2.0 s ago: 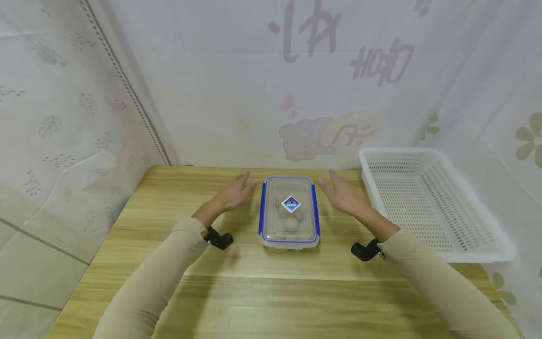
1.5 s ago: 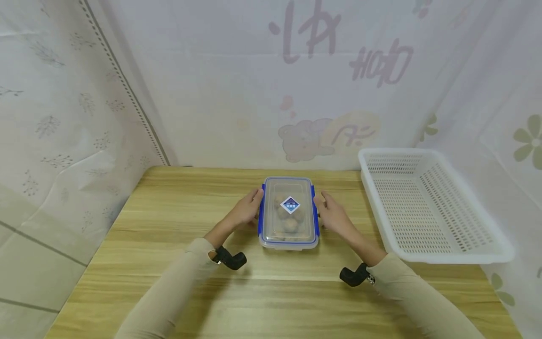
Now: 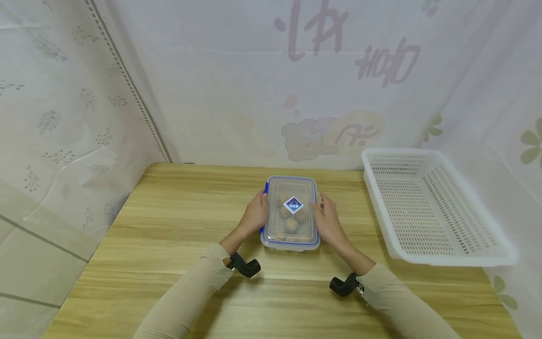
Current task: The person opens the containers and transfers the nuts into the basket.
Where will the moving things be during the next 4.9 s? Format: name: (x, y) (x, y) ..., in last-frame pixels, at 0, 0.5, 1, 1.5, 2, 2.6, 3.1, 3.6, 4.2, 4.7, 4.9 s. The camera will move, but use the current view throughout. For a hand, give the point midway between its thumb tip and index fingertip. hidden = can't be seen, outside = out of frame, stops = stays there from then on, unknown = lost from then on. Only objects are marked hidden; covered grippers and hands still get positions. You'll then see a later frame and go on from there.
clear lid with blue trim: (291, 211) (291, 211) (291, 211) (292, 210) (292, 210) (296, 201) (296, 183) (292, 161) (270, 172) (244, 184) (233, 192)
left hand: (259, 192) (259, 194) (255, 198) (261, 199) (262, 201) (264, 188) (263, 177) (256, 167) (236, 155) (209, 173) (201, 183)
right hand: (312, 197) (305, 199) (304, 200) (308, 206) (307, 206) (314, 194) (322, 175) (311, 169) (293, 163) (264, 173) (253, 181)

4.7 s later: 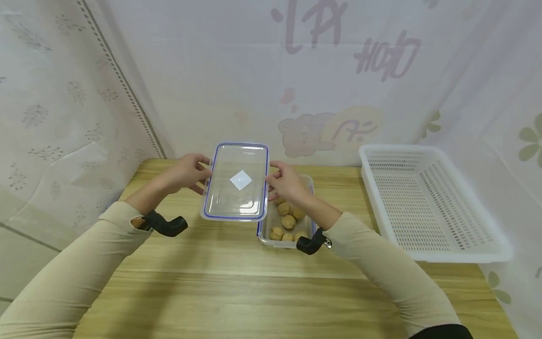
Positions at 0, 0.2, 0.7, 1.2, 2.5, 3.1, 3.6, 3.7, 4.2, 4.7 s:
clear lid with blue trim: (238, 182) (227, 190) (213, 202) stops
left hand: (204, 170) (195, 181) (182, 196) (179, 204) (190, 185) (232, 186) (256, 200) stops
right hand: (260, 170) (248, 178) (235, 193) (232, 204) (233, 184) (274, 179) (273, 191) (272, 192) (267, 195) (266, 197)

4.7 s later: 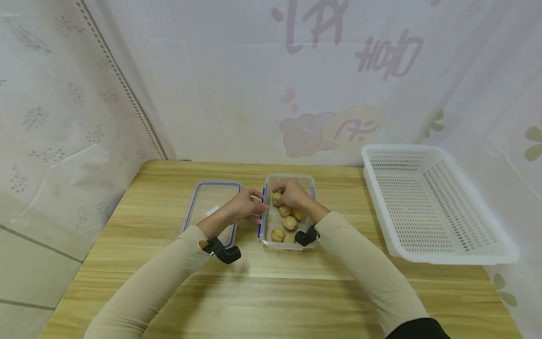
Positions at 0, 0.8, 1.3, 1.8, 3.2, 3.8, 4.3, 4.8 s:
walnut: (277, 199) (282, 184) (307, 162) (358, 147) (386, 175) (379, 176) stops
right hand: (267, 198) (274, 183) (299, 159) (353, 144) (381, 175) (372, 176) (367, 174) (376, 168)

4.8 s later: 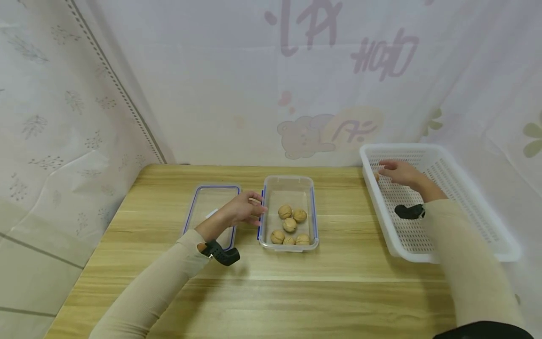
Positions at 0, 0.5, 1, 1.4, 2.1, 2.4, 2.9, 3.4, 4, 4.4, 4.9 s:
walnut: (285, 212) (285, 212) (285, 212) (285, 212) (285, 212) (285, 212) (285, 212) (283, 212) (282, 211) (280, 209) (279, 198)
right hand: (375, 167) (378, 163) (360, 164) (338, 166) (303, 176) (288, 185) (275, 196) (275, 211) (273, 211) (271, 210) (270, 198)

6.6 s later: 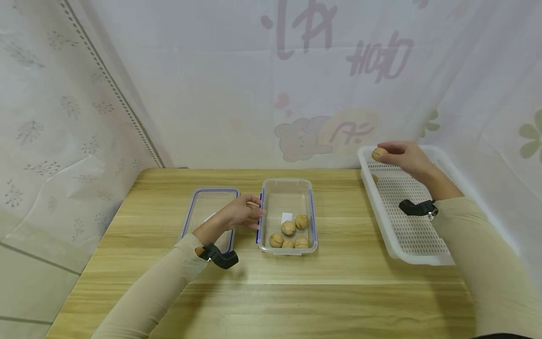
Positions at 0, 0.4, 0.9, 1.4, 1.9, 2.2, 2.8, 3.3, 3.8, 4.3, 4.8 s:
walnut: (379, 154) (387, 162) (388, 174) (385, 179) stops
right hand: (374, 150) (382, 159) (384, 172) (380, 176) (377, 176) (377, 174) (379, 161) (365, 155) (340, 156) (312, 163) (287, 176)

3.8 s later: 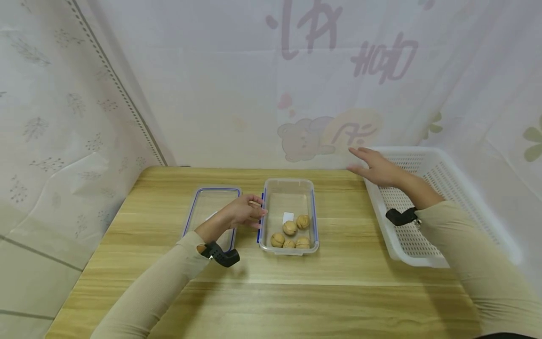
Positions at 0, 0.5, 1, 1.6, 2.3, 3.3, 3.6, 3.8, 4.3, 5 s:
walnut: (290, 228) (290, 228) (290, 228) (290, 228) (290, 228) (287, 225) (286, 218) (287, 210) (306, 184) (356, 161)
right hand: (343, 157) (315, 164) (289, 176) (275, 199) (278, 224) (279, 229) (276, 221) (278, 213) (297, 185) (349, 158)

